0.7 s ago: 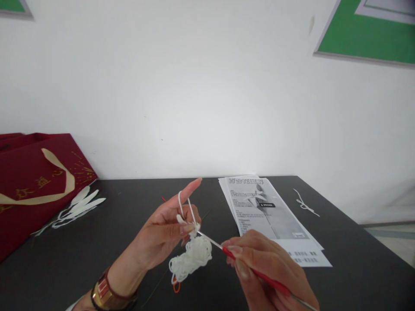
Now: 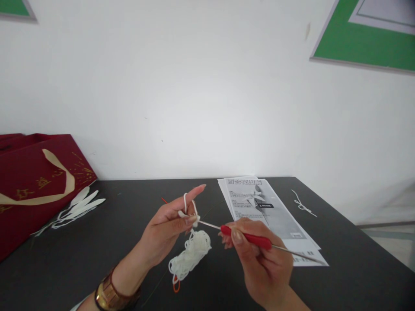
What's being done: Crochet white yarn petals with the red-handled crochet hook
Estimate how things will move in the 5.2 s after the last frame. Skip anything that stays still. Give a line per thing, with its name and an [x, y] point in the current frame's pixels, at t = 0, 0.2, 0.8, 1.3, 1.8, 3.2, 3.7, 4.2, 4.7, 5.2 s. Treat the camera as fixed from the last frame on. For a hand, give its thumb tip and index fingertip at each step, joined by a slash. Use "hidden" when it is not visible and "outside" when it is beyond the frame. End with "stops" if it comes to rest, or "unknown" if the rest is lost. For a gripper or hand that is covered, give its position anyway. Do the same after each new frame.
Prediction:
red-handled crochet hook: [246, 238] [238, 262] [231, 261] [245, 231] [235, 249] [228, 248] [230, 249] [225, 244] [227, 238] [214, 242]
white crocheted petal: [194, 220] [194, 216] [195, 213] [196, 211] [194, 209] [197, 202] stops
left hand: [196, 215]/[203, 189] [198, 210]/[203, 188] [199, 209]/[199, 183] [195, 208]/[198, 182] [197, 210]/[193, 182] [195, 209]/[188, 179] [196, 215]/[199, 185] [196, 210]/[191, 183] [198, 210]/[178, 174] [197, 210]/[169, 171]
right hand: [234, 234]/[228, 232] [226, 250]/[214, 241] [221, 250]/[208, 241] [233, 228]/[227, 226] [224, 240]/[216, 232] [221, 241]/[212, 232] [225, 241]/[216, 233] [221, 241]/[212, 233] [220, 233]/[209, 226] [219, 258]/[203, 240]

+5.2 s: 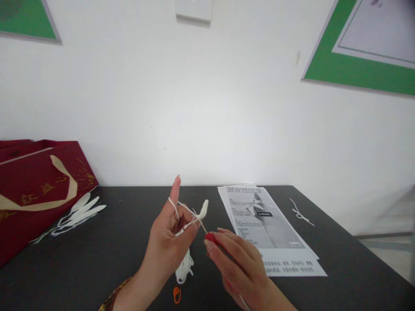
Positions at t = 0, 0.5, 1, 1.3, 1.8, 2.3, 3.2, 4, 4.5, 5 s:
red-handled crochet hook: [218, 249] [221, 248] [218, 247] [219, 248] [215, 246] [242, 248] [247, 233] [240, 226] [237, 219] [233, 217]
white crocheted petal: [204, 210] [202, 214] [203, 213] [202, 214] [205, 213] [200, 217] [202, 250] [207, 244] [198, 230] [201, 223]
left hand: [202, 217]/[175, 179] [201, 225]/[192, 184] [201, 222]/[182, 177] [200, 225]/[190, 181] [201, 218]/[180, 177] [200, 223]/[191, 182] [200, 257]/[213, 204] [203, 250]/[213, 204] [204, 231]/[216, 204] [209, 225]/[208, 204]
right hand: [222, 264]/[207, 247] [227, 265]/[211, 250] [223, 264]/[209, 248] [223, 266]/[209, 252] [221, 267]/[206, 249] [231, 246]/[223, 238] [246, 228]/[237, 233] [239, 218]/[233, 227] [236, 209]/[231, 221] [232, 209]/[225, 216]

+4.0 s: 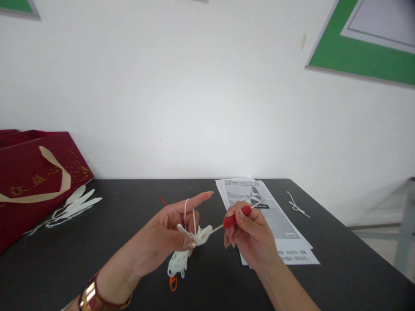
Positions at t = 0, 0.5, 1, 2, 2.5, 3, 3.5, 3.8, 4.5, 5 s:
red-handled crochet hook: [236, 217] [233, 210] [229, 209] [235, 210] [237, 212] [226, 212] [222, 213] stops
white crocheted petal: [202, 235] [193, 221] [197, 214] [198, 223] [199, 225] [203, 218] [205, 219] [207, 229] [211, 236] [210, 233]
left hand: [198, 241]/[209, 195] [199, 222]/[211, 195] [204, 217]/[204, 195] [206, 223]/[204, 198] [206, 224]/[200, 224] [208, 215]/[198, 189] [214, 219]/[208, 192] [208, 229]/[215, 212] [209, 224]/[211, 197] [207, 231]/[211, 199]
right hand: [235, 209]/[229, 218] [233, 201]/[227, 212] [228, 200]/[221, 207] [234, 202]/[227, 211] [234, 204]/[229, 211] [225, 206]/[218, 212] [214, 212]/[215, 210] [214, 216]/[216, 217] [215, 217]/[217, 221] [217, 212]/[215, 217]

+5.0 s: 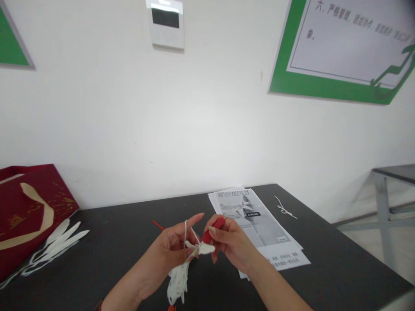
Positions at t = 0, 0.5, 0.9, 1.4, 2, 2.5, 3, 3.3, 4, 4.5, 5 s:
red-handled crochet hook: [214, 229] [213, 235] [210, 237] [212, 229] [209, 232] [208, 232] [214, 234] [215, 230] [215, 258] [217, 238] [222, 234]
white crocheted petal: [204, 249] [197, 254] [198, 262] [198, 248] [194, 243] [191, 243] [196, 248] [195, 242] [190, 244] [189, 248] [185, 255]
left hand: [200, 247]/[203, 215] [184, 267]/[202, 221] [203, 251]/[202, 219] [194, 243]/[190, 215] [188, 240]/[173, 214] [185, 244]/[178, 230] [187, 248]/[169, 220] [186, 237]/[173, 210] [191, 238]/[183, 206] [182, 238]/[178, 204] [178, 244]/[177, 206]
right hand: [209, 228]/[207, 233] [208, 237]/[208, 239] [202, 239]/[203, 243] [209, 224]/[206, 228] [209, 227]/[204, 231] [208, 229]/[204, 231] [211, 233]/[208, 235] [210, 227]/[207, 229] [209, 259]/[196, 250] [213, 239]/[208, 237] [217, 237]/[213, 235]

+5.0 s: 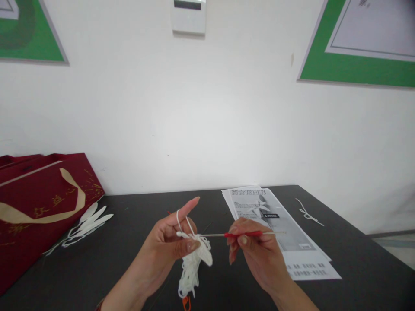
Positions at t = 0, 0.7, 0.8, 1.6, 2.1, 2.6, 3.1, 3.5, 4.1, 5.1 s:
red-handled crochet hook: [244, 235] [244, 234] [244, 232] [236, 227] [226, 258] [243, 234] [245, 236] [250, 244] [249, 242] [234, 228]
white crocheted petal: [204, 251] [202, 268] [204, 267] [211, 234] [210, 233] [207, 242] [203, 259] [201, 271] [202, 274] [212, 247]
left hand: [196, 239]/[195, 200] [199, 254]/[203, 213] [202, 253]/[204, 215] [208, 234]/[202, 206] [208, 230]/[197, 204] [200, 232]/[199, 202] [197, 248]/[204, 209] [196, 260]/[207, 216] [197, 260]/[207, 216] [214, 241]/[212, 212]
right hand: [239, 237]/[234, 235] [243, 233]/[238, 234] [242, 229]/[237, 230] [232, 222]/[225, 223] [225, 260]/[212, 247] [235, 235]/[231, 232] [242, 237]/[238, 234] [243, 244]/[239, 243] [244, 243]/[240, 243] [232, 225]/[226, 222]

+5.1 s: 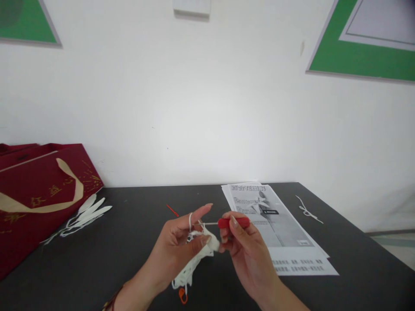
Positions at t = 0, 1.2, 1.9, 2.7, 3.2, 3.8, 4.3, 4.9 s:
red-handled crochet hook: [233, 223] [238, 226] [234, 226] [232, 222] [232, 221] [231, 219] [231, 219] [235, 237]
white crocheted petal: [210, 241] [214, 233] [212, 234] [211, 232] [214, 234] [212, 232] [210, 230] [208, 223]
left hand: [212, 236]/[211, 207] [206, 227]/[209, 205] [212, 229]/[203, 198] [207, 224]/[198, 195] [211, 228]/[202, 199] [209, 224]/[190, 191] [210, 224]/[190, 192] [206, 223]/[198, 200]
right hand: [232, 220]/[225, 217] [221, 228]/[223, 225] [218, 229]/[218, 225] [226, 220]/[223, 217] [227, 218]/[225, 217] [230, 214]/[222, 215] [228, 215]/[224, 213] [224, 234]/[220, 227]

